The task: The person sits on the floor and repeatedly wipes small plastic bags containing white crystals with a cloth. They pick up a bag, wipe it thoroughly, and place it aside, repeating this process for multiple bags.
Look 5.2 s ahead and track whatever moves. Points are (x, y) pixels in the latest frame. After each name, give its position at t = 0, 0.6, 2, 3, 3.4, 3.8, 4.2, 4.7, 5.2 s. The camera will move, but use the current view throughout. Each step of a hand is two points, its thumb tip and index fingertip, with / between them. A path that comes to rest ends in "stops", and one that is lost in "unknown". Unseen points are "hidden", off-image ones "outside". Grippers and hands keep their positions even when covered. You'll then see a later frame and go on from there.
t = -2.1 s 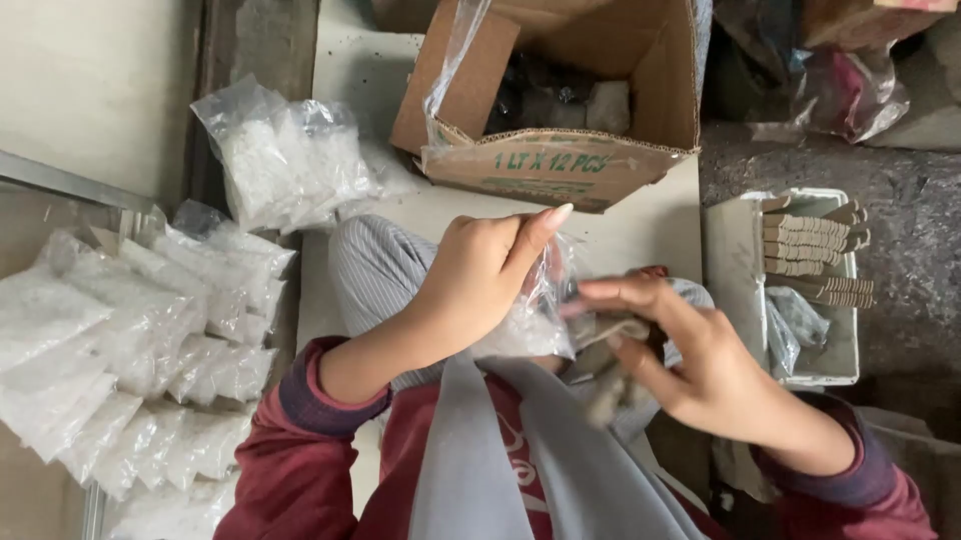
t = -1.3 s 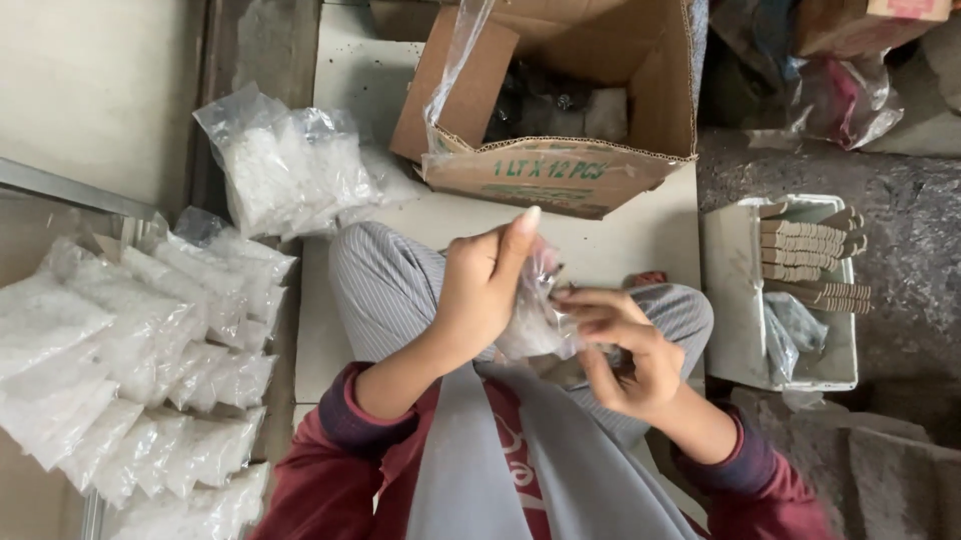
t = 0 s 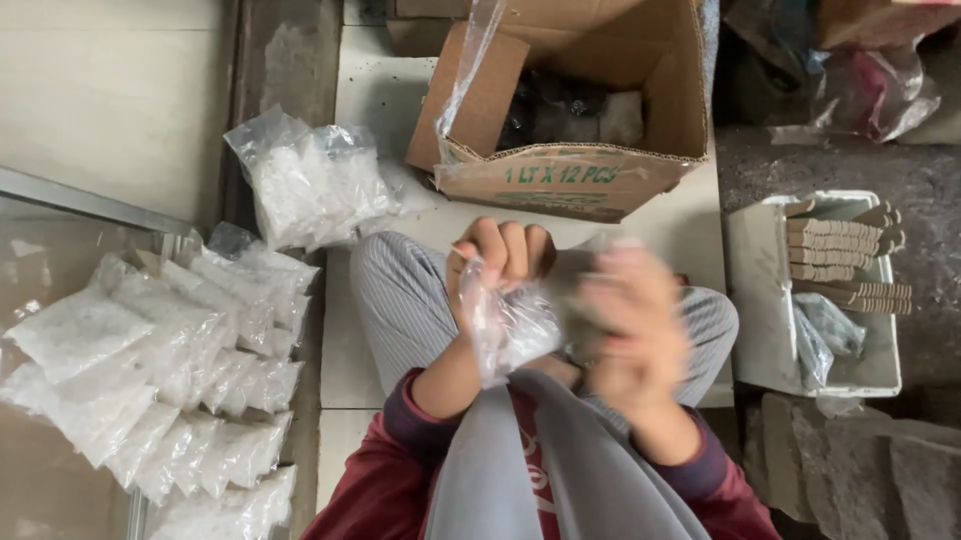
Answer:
clear plastic bag of white crystals: (510, 322) (512, 337) (488, 226) (518, 215) (500, 219) (460, 226) (497, 263) (553, 299) (555, 318)
olive-gray wiping cloth: (589, 293) (566, 249) (528, 227) (593, 280) (603, 263) (573, 301) (608, 271) (622, 282) (780, 225)
left hand: (454, 245)/(491, 282) (420, 282)/(456, 325) (486, 271)/(504, 229) (522, 246)/(483, 188) (513, 251)/(458, 203) (477, 255)/(404, 232) (526, 295)/(444, 262) (554, 318)/(535, 272) (544, 312)/(542, 289)
right hand: (629, 352)/(581, 290) (592, 255)/(564, 262) (535, 249)/(513, 189) (585, 282)/(594, 249) (604, 266)/(613, 252) (605, 272)/(566, 275) (610, 249)/(605, 240) (634, 293)/(631, 227) (820, 220)/(833, 209)

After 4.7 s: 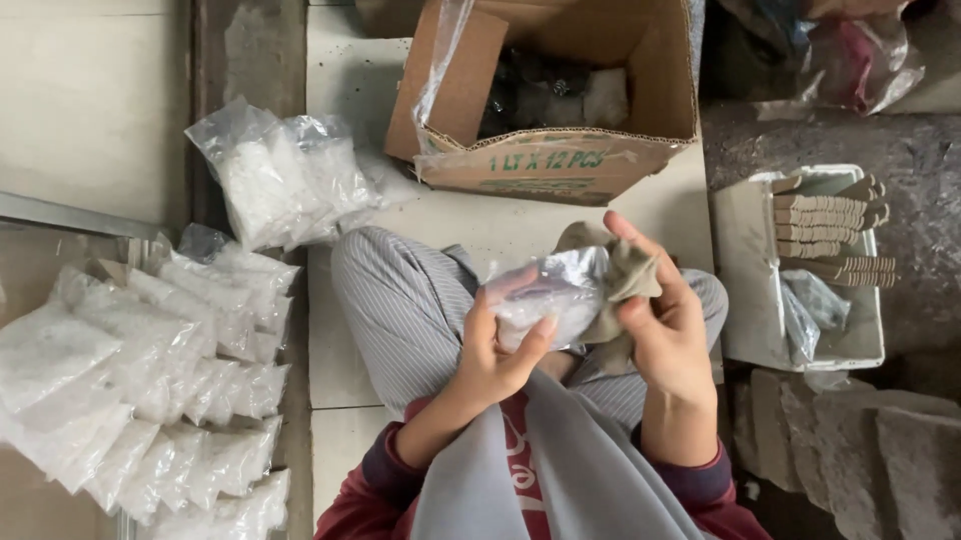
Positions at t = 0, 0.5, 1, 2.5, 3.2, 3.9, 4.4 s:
clear plastic bag of white crystals: (544, 297) (544, 318) (553, 317) (533, 335) (499, 261) (338, 294) (212, 239)
olive-gray wiping cloth: (616, 278) (773, 215) (723, 225) (670, 230) (564, 288) (452, 333) (425, 321)
left hand: (546, 318)/(523, 270) (534, 312)/(532, 286) (549, 327)/(529, 326) (527, 324)/(521, 315) (473, 242)/(474, 225) (299, 325)/(267, 299) (233, 287)/(194, 263)
right hand: (629, 291)/(622, 217) (823, 207)/(835, 194) (722, 194)/(758, 167) (692, 187)/(685, 188) (536, 352)/(528, 343) (375, 314)/(366, 298) (222, 257)/(215, 238)

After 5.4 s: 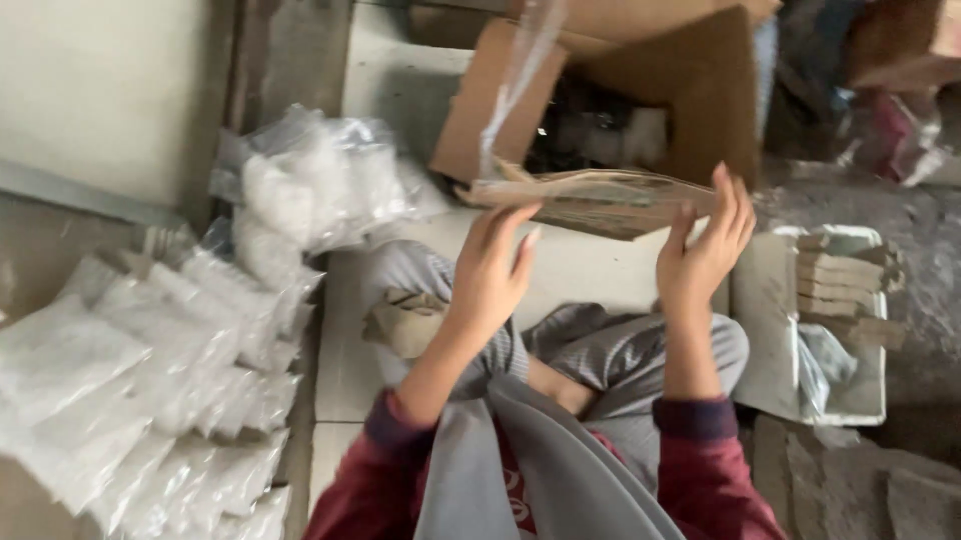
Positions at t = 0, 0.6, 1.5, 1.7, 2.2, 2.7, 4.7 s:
clear plastic bag of white crystals: hidden (666, 155) (616, 215) (616, 212) (625, 137) (421, 302) (571, 273)
olive-gray wiping cloth: (405, 322) (405, 322) (405, 322) (405, 322) (405, 322) hidden (589, 277)
left hand: (535, 229)/(540, 202) (572, 242)/(586, 224) (568, 216)/(588, 196) (564, 215)/(586, 196) (607, 232)/(618, 186) (414, 323)/(394, 291) (578, 302)/(554, 261)
right hand: (692, 206)/(717, 170) (716, 229)/(693, 213) (622, 183)/(608, 184) (620, 180)/(616, 191) (650, 141)/(653, 127) (480, 330)/(491, 320) (670, 274)/(684, 200)

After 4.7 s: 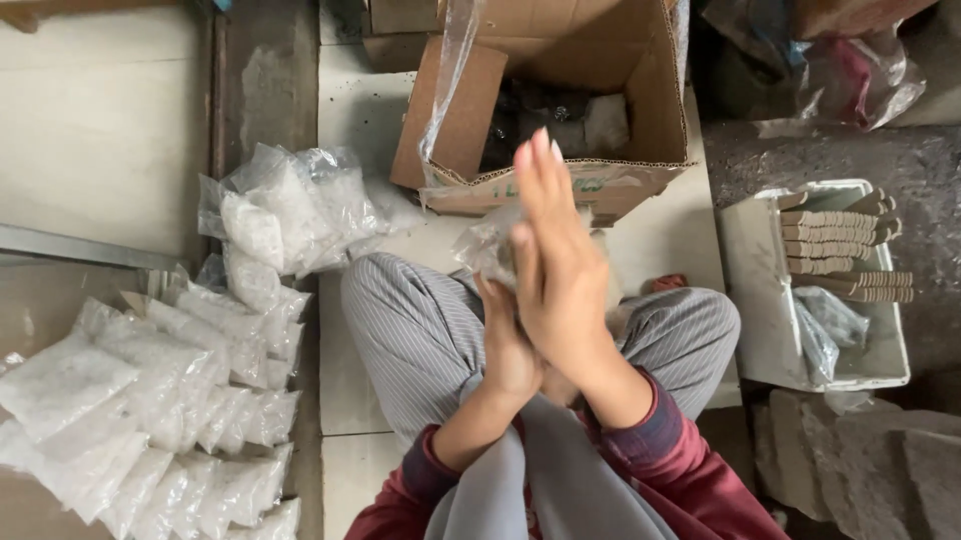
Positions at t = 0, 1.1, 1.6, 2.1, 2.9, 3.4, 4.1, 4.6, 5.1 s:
clear plastic bag of white crystals: (495, 252) (459, 241) (481, 244) (511, 269) (500, 300) (506, 292) (438, 282) (451, 299) (486, 297)
olive-gray wiping cloth: (518, 255) (567, 291) (567, 290) (596, 292) (607, 283) (604, 303) (670, 288) (586, 317) (579, 332)
left hand: (498, 277)/(483, 244) (430, 269)/(412, 230) (478, 285)/(454, 238) (551, 301)/(519, 269) (526, 322)/(489, 347) (508, 327)/(473, 328) (473, 322)/(430, 293) (485, 326)/(453, 294) (530, 340)/(495, 305)
right hand: (522, 227)/(518, 157) (583, 262)/(555, 252) (563, 279)/(575, 281) (626, 261)/(595, 275) (596, 279)/(606, 310) (597, 299)/(600, 319) (679, 277)/(691, 274) (588, 301)/(583, 314) (579, 297)/(575, 306)

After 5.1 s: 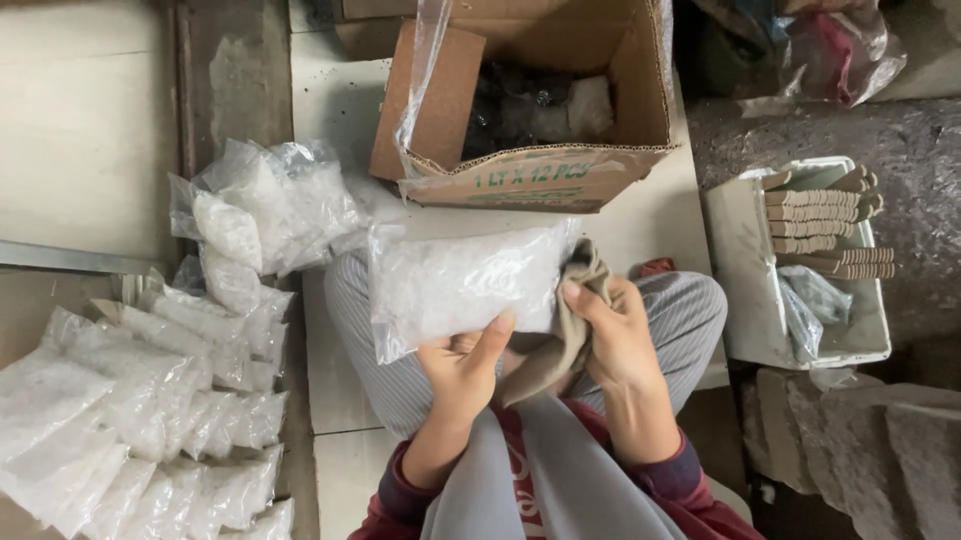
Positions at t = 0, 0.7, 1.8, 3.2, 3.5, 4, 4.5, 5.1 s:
clear plastic bag of white crystals: (468, 285) (434, 288) (501, 275) (499, 254) (511, 263) (507, 260) (528, 283) (493, 256)
olive-gray wiping cloth: (565, 318) (598, 297) (579, 300) (515, 327) (618, 305) (552, 271) (585, 285) (551, 285)
left hand: (515, 328)/(478, 294) (491, 317)/(451, 284) (496, 331)/(464, 258) (465, 238)/(505, 239) (459, 252)/(487, 215) (460, 271)/(479, 230) (488, 265)/(523, 272) (470, 231)/(428, 204)
right hand: (563, 282)/(560, 292) (597, 280)/(596, 284) (557, 288)/(565, 273) (514, 353)/(488, 311) (658, 305)/(628, 280) (553, 299)/(558, 237) (605, 253)/(593, 294) (530, 277)/(532, 281)

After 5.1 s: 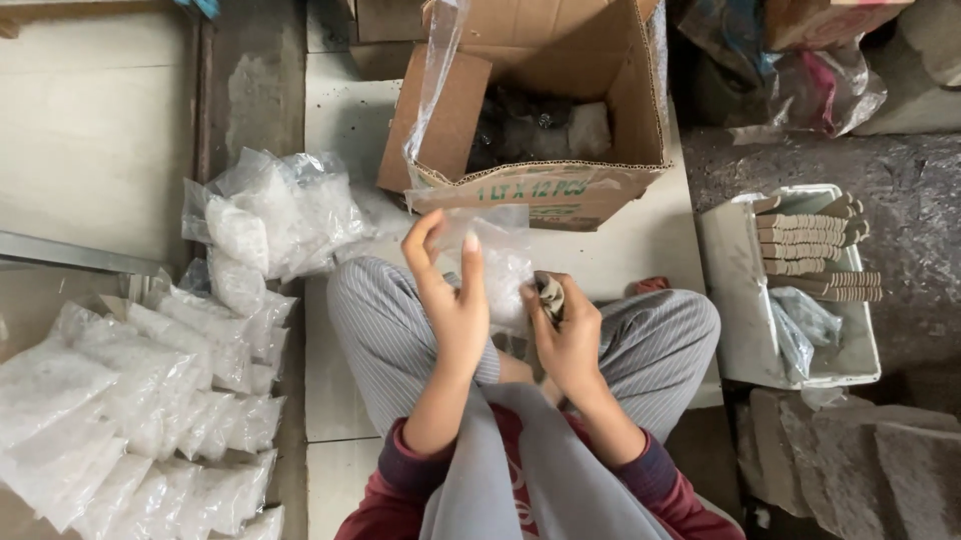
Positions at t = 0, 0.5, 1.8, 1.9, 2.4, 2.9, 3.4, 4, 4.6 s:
clear plastic bag of white crystals: (495, 267) (477, 278) (566, 291) (577, 306) (538, 323) (492, 302) (489, 275) (498, 299) (525, 282)
olive-gray wiping cloth: (550, 297) (532, 323) (513, 319) (519, 343) (583, 324) (529, 279) (505, 323) (549, 296) (632, 288)
left hand: (475, 242)/(437, 216) (404, 265)/(457, 211) (493, 295)/(534, 289) (494, 306)/(539, 307) (511, 331)/(524, 331) (458, 263)/(511, 234) (427, 267)/(458, 216) (433, 281)/(473, 244) (504, 279)/(527, 223)
right hand: (530, 288)/(532, 292) (539, 313)/(537, 287) (501, 336)/(471, 296) (504, 349)/(487, 323) (623, 279)/(601, 285) (525, 317)/(516, 262) (514, 377)/(484, 328) (559, 309)/(560, 255) (548, 287)/(555, 265)

